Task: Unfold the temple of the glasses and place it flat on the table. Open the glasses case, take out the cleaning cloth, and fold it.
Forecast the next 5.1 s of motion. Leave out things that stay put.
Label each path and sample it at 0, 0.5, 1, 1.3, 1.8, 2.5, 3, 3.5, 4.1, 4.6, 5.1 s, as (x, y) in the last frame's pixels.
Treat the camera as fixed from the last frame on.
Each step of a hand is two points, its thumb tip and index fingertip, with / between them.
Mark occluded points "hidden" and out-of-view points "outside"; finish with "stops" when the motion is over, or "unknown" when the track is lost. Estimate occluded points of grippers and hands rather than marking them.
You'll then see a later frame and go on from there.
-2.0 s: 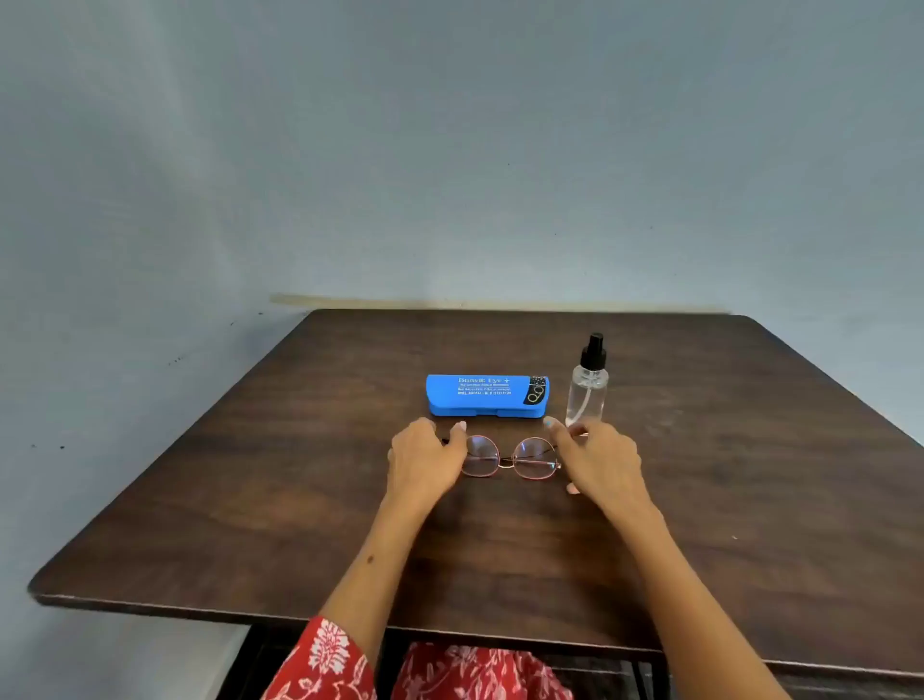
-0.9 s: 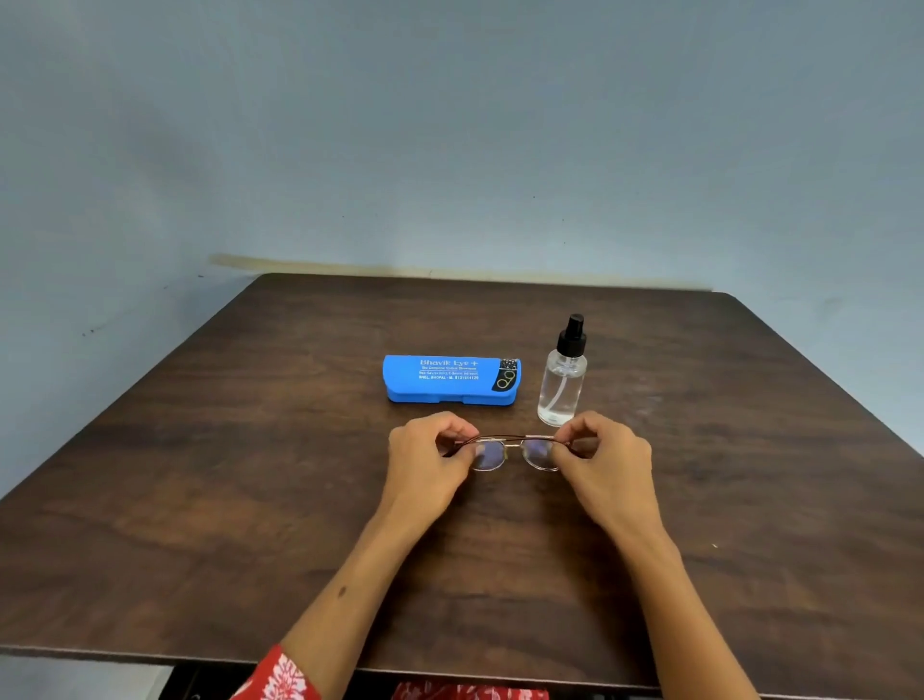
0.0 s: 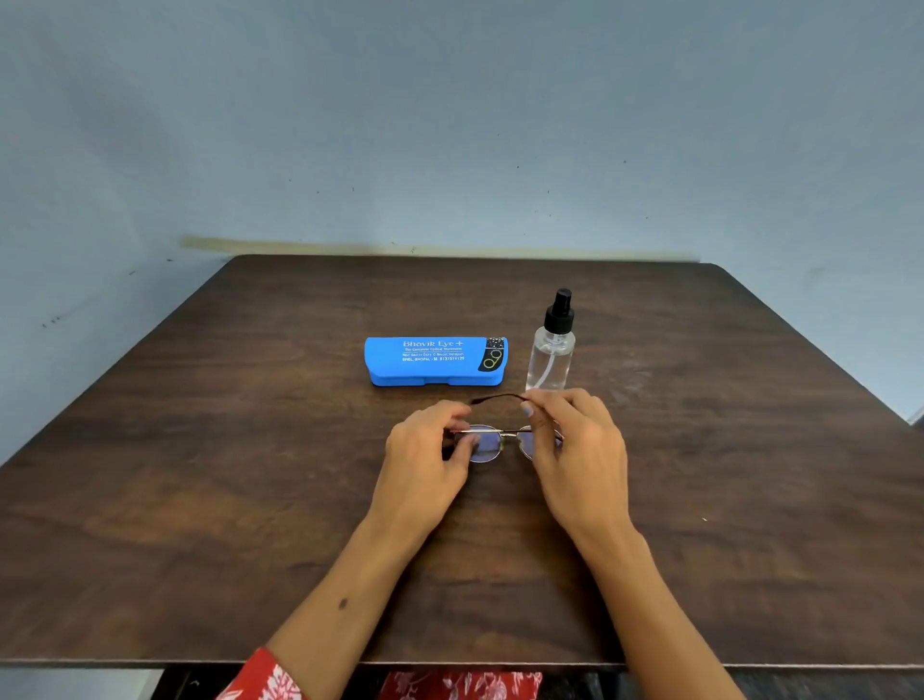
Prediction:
blue glasses case: (436, 361) (436, 361) (436, 361) (436, 361) (436, 361) (436, 361) (412, 364) (353, 377) (356, 379) (351, 369) (356, 365)
left hand: (475, 437)/(471, 407) (474, 439)/(478, 428) (468, 428)/(470, 423) (462, 423)/(463, 423) (463, 438)/(455, 405) (382, 394)/(352, 332) (365, 401)/(338, 334) (313, 413)/(300, 355) (319, 413)/(298, 353) (318, 416)/(291, 340) (320, 411)/(291, 342)
right hand: (533, 406)/(526, 390) (602, 389)/(591, 375) (609, 386)/(604, 368) (614, 386)/(607, 374) (643, 396)/(646, 363) (397, 359)/(410, 317) (401, 366)/(412, 324) (335, 388)/(339, 368) (330, 392)/(339, 362) (350, 336)/(343, 336) (352, 314)/(348, 313)

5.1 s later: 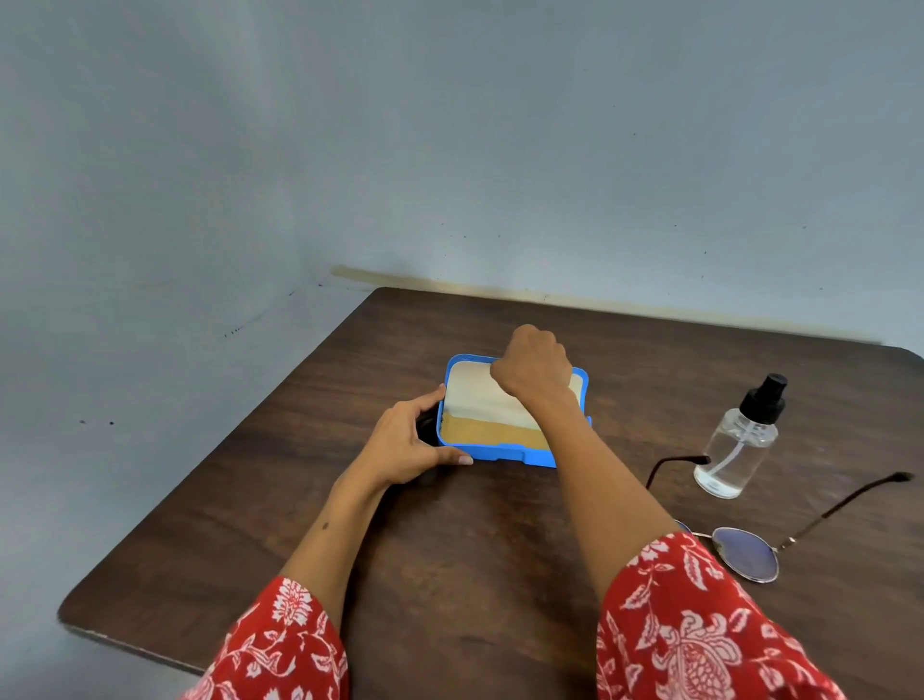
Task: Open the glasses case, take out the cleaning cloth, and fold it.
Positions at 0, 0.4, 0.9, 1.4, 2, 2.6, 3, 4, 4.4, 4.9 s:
blue glasses case: (513, 417) (504, 413) (497, 410) stops
yellow cleaning cloth: (500, 434) (500, 434) (500, 434) (475, 425) (473, 413) (579, 445) (793, 636) outside (750, 678) (736, 667)
left hand: (471, 458)/(444, 382) (466, 450)/(436, 374) (460, 444)/(426, 371) (456, 443)/(421, 370) (454, 442)/(418, 372) (490, 420)/(440, 352) (668, 574)/(671, 559) (705, 625)/(704, 598) (687, 609)/(701, 579) (684, 621)/(687, 575)
right hand: (513, 363)/(515, 364) (562, 346)/(564, 342) (526, 422)/(527, 408) (519, 411)/(520, 400) (514, 384)/(512, 373) (554, 333)/(550, 342) (663, 441)/(669, 452) (731, 649)/(708, 620) (725, 632)/(709, 620) (718, 606)/(706, 593)

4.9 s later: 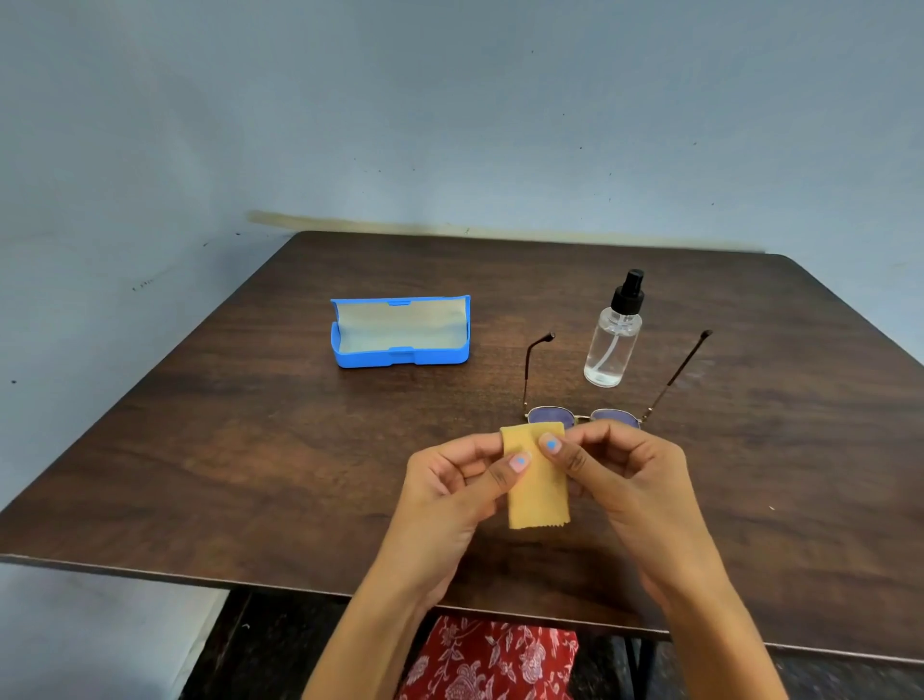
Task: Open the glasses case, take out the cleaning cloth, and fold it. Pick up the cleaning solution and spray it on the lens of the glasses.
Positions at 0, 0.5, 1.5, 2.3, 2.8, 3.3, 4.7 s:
yellow cleaning cloth: (537, 476) (536, 494) (515, 500) stops
clear spray bottle with black cap: (615, 332) (615, 332) (615, 332) (615, 332) (615, 332) (701, 340) (670, 459)
left hand: (525, 465)/(535, 433) (528, 499)/(530, 462) (514, 502)/(526, 483) (869, 428)/(695, 380) (801, 362)/(651, 361) (857, 396)/(701, 356) (538, 413)/(539, 400)
right hand: (551, 449)/(547, 443) (541, 499)/(530, 471) (521, 512)/(514, 493) (699, 378)/(685, 351) (630, 345)/(613, 331) (685, 361)/(677, 334) (639, 455)/(627, 388)

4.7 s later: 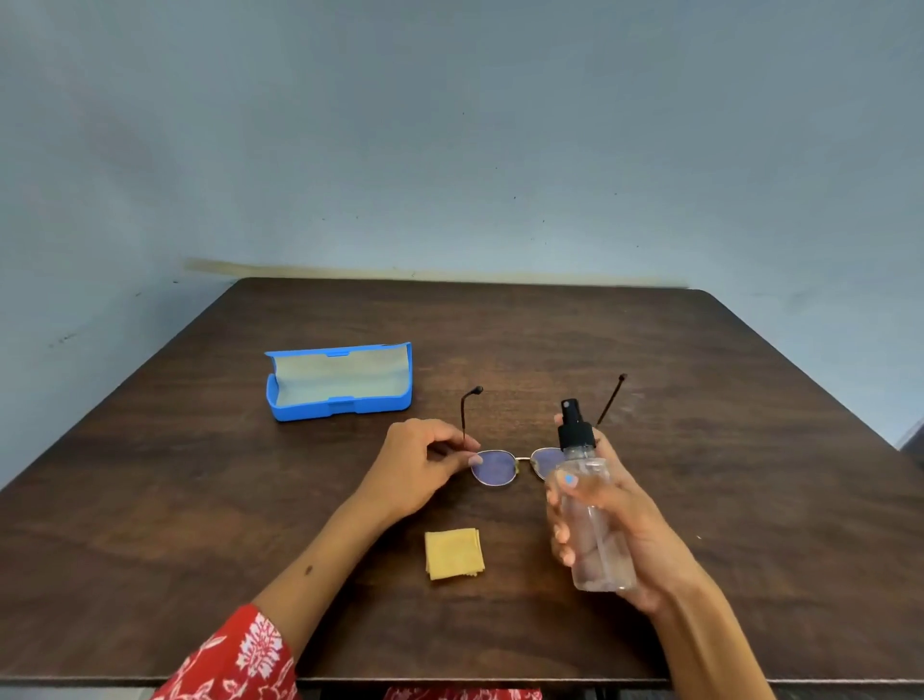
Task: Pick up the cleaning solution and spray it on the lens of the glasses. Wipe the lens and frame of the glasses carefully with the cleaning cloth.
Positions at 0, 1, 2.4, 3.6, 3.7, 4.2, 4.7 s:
metal-framed glasses: (523, 462) (481, 370) (478, 363) (471, 367) (469, 365) (469, 404) (460, 422)
yellow cleaning cloth: (453, 553) (453, 553) (453, 553) (453, 553) (453, 553) (450, 560) (462, 421)
clear spray bottle with black cap: (591, 501) (505, 403) (554, 392) (601, 382) stops
left hand: (478, 456)/(479, 442) (429, 378)/(429, 357) (421, 368)/(426, 350) (413, 369)/(420, 352) (413, 369)/(418, 351) (414, 403)/(421, 389) (420, 420)/(426, 405)
right hand: (558, 500)/(553, 430) (497, 427)/(471, 350) (536, 410)/(538, 336) (583, 371)/(662, 336) (565, 377)/(598, 350) (430, 569)/(440, 546) (462, 422)/(450, 406)

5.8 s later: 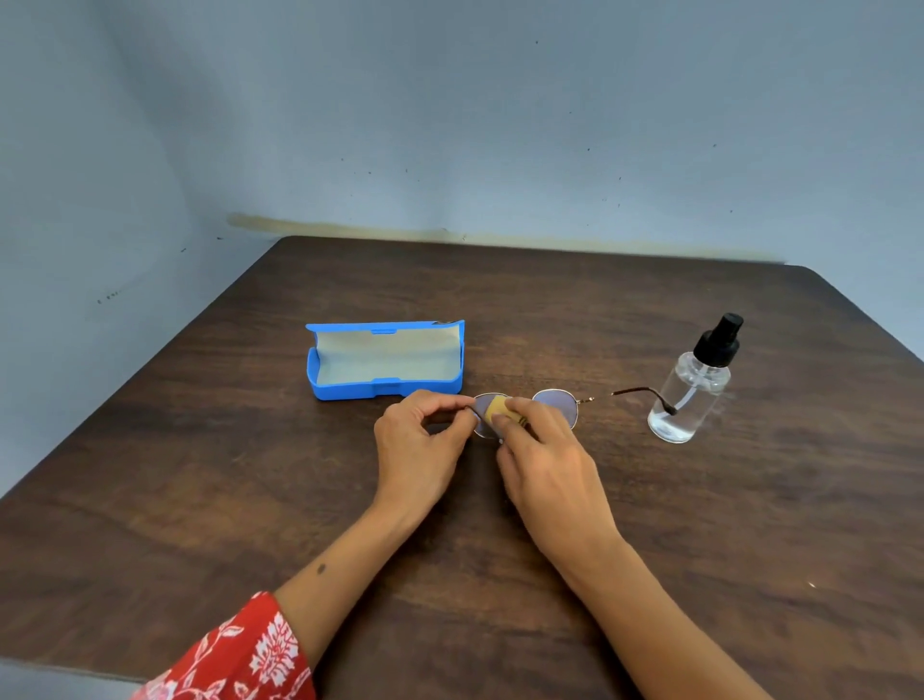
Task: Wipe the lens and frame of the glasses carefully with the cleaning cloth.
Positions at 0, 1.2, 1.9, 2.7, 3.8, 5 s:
right hand: (510, 442)/(497, 426) (497, 441)/(484, 414) (498, 443)/(484, 417) (502, 439)/(485, 421) (509, 436)/(493, 405) (501, 450)/(483, 413)

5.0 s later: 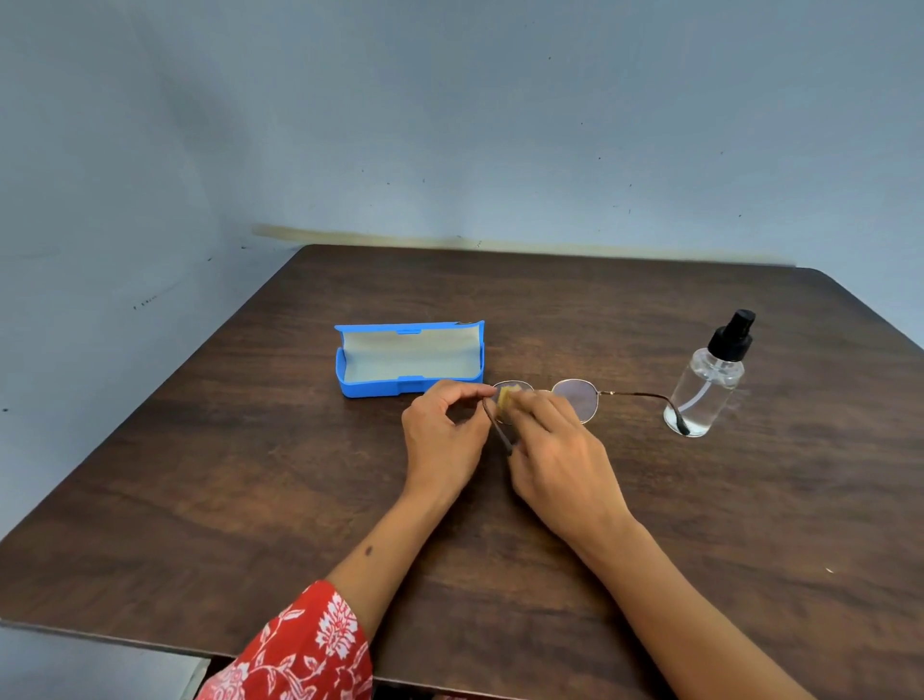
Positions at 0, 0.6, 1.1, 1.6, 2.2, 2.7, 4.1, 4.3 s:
yellow cleaning cloth: (507, 398) (518, 380) (507, 398) (511, 406) (510, 396) (505, 403) (518, 384) (505, 408)
right hand: (525, 438)/(506, 405) (531, 420)/(520, 385) (525, 438)/(506, 405) (528, 438)/(511, 418) (526, 432)/(511, 403) (524, 437)/(509, 414) (536, 421)/(522, 388) (526, 441)/(507, 415)

